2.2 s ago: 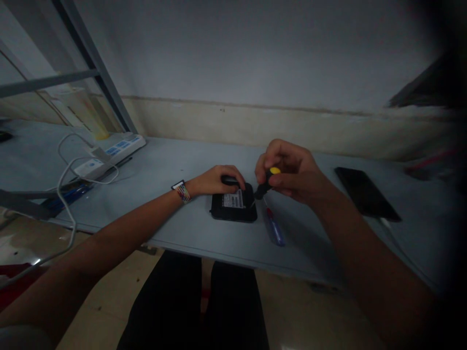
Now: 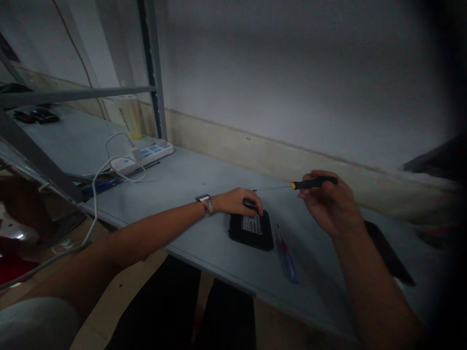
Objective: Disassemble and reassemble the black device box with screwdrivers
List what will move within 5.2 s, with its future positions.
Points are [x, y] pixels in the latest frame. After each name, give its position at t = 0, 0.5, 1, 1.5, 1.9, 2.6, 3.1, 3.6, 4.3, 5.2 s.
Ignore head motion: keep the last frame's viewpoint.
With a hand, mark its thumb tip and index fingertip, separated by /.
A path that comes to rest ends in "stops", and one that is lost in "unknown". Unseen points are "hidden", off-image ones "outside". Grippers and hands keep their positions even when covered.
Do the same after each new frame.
black and yellow screwdriver: [306, 184] [229, 173] [229, 173] [262, 171] [290, 184] [286, 184] [286, 186] [287, 185] [290, 185] [296, 185]
left hand: [256, 214]/[263, 216] [259, 223]/[265, 209] [260, 222]/[267, 211] [260, 219]/[267, 217] [258, 212]/[261, 210] [248, 187]/[248, 187] [250, 186]/[248, 187] [249, 186]/[248, 187] [250, 189]/[249, 192] [247, 186]/[252, 188]
right hand: [317, 185]/[311, 176] [223, 175]/[226, 168] [223, 174]/[226, 168] [266, 168]/[267, 164] [295, 181]/[295, 179] [292, 181]/[291, 180] [292, 181]/[291, 181] [294, 180]/[291, 180] [296, 183]/[294, 177] [311, 181]/[308, 181]

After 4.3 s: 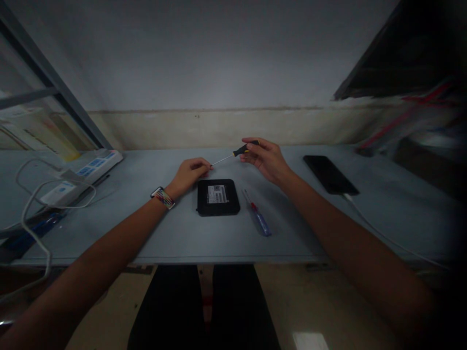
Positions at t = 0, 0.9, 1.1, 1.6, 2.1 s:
black and yellow screwdriver: [242, 149] [244, 146] [242, 145] [222, 166] [218, 170]
left hand: [210, 167]/[211, 170] [206, 165]/[213, 165] [210, 169]/[215, 171] [222, 186]/[223, 183] [220, 186]/[222, 183]
right hand: [245, 144]/[244, 140] [252, 138]/[254, 138] [249, 136]/[250, 134] [224, 161]/[224, 152] [220, 166]/[219, 157]

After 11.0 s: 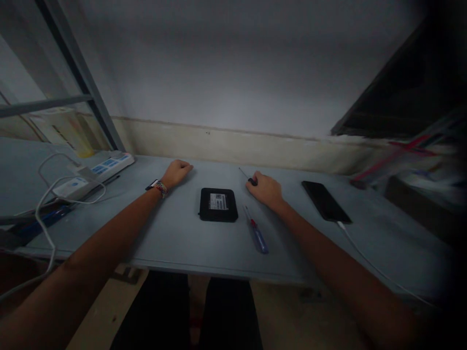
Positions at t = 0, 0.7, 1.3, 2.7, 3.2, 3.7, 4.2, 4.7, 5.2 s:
black and yellow screwdriver: [252, 180] [250, 179] [248, 181] [248, 181] [249, 181] [251, 170] [244, 171] [245, 175] [236, 180]
left hand: [193, 167]/[186, 176] [193, 171]/[186, 179] [193, 172]/[186, 179] [193, 172]/[186, 179] [199, 176]/[193, 182] [210, 196]/[214, 193] [211, 205]/[216, 199] stops
right hand: [249, 182]/[253, 182] [248, 179]/[251, 180] [246, 181]/[250, 181] [247, 181]/[250, 180] [246, 182]/[250, 176] [248, 171]/[252, 168] [244, 169]/[250, 166] [242, 174]/[253, 160] [234, 183]/[242, 166]

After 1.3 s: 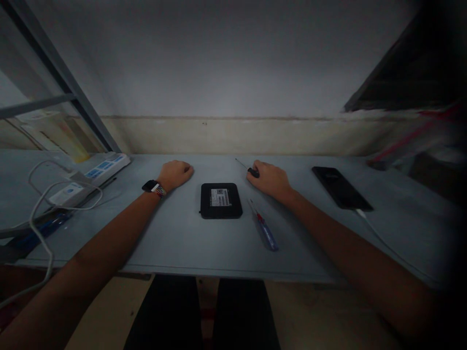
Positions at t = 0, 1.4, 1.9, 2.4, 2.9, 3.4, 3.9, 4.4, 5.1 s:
black and yellow screwdriver: [252, 172] [252, 173] [253, 173] [254, 160] [246, 163] [246, 167] [237, 173] [219, 169] [217, 168]
left hand: [192, 168]/[186, 176] [192, 168]/[186, 176] [198, 171]/[193, 179] [211, 193]/[215, 188] [213, 202]/[218, 195] stops
right hand: [250, 172]/[254, 172] [250, 173]/[254, 172] [250, 173]/[254, 167] [250, 162]/[255, 157] [246, 160]/[252, 155] [243, 166]/[254, 149] [235, 177]/[242, 157] [217, 161]/[214, 156] [206, 163]/[222, 153]

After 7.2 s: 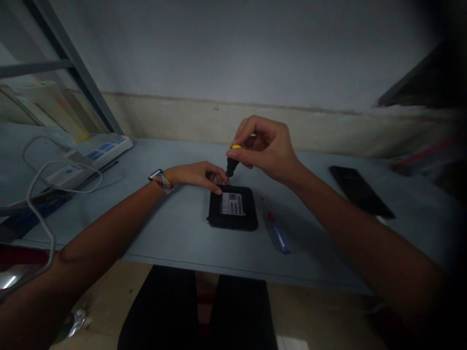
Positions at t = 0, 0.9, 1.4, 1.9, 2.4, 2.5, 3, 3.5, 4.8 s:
right hand: [222, 159]/[241, 146] [232, 149]/[228, 149] [222, 157]/[233, 147] [234, 150]/[225, 153] [222, 155]/[233, 146] [224, 155]/[232, 147] [235, 143]/[225, 152] [223, 159]/[234, 145] [228, 158]/[219, 146]

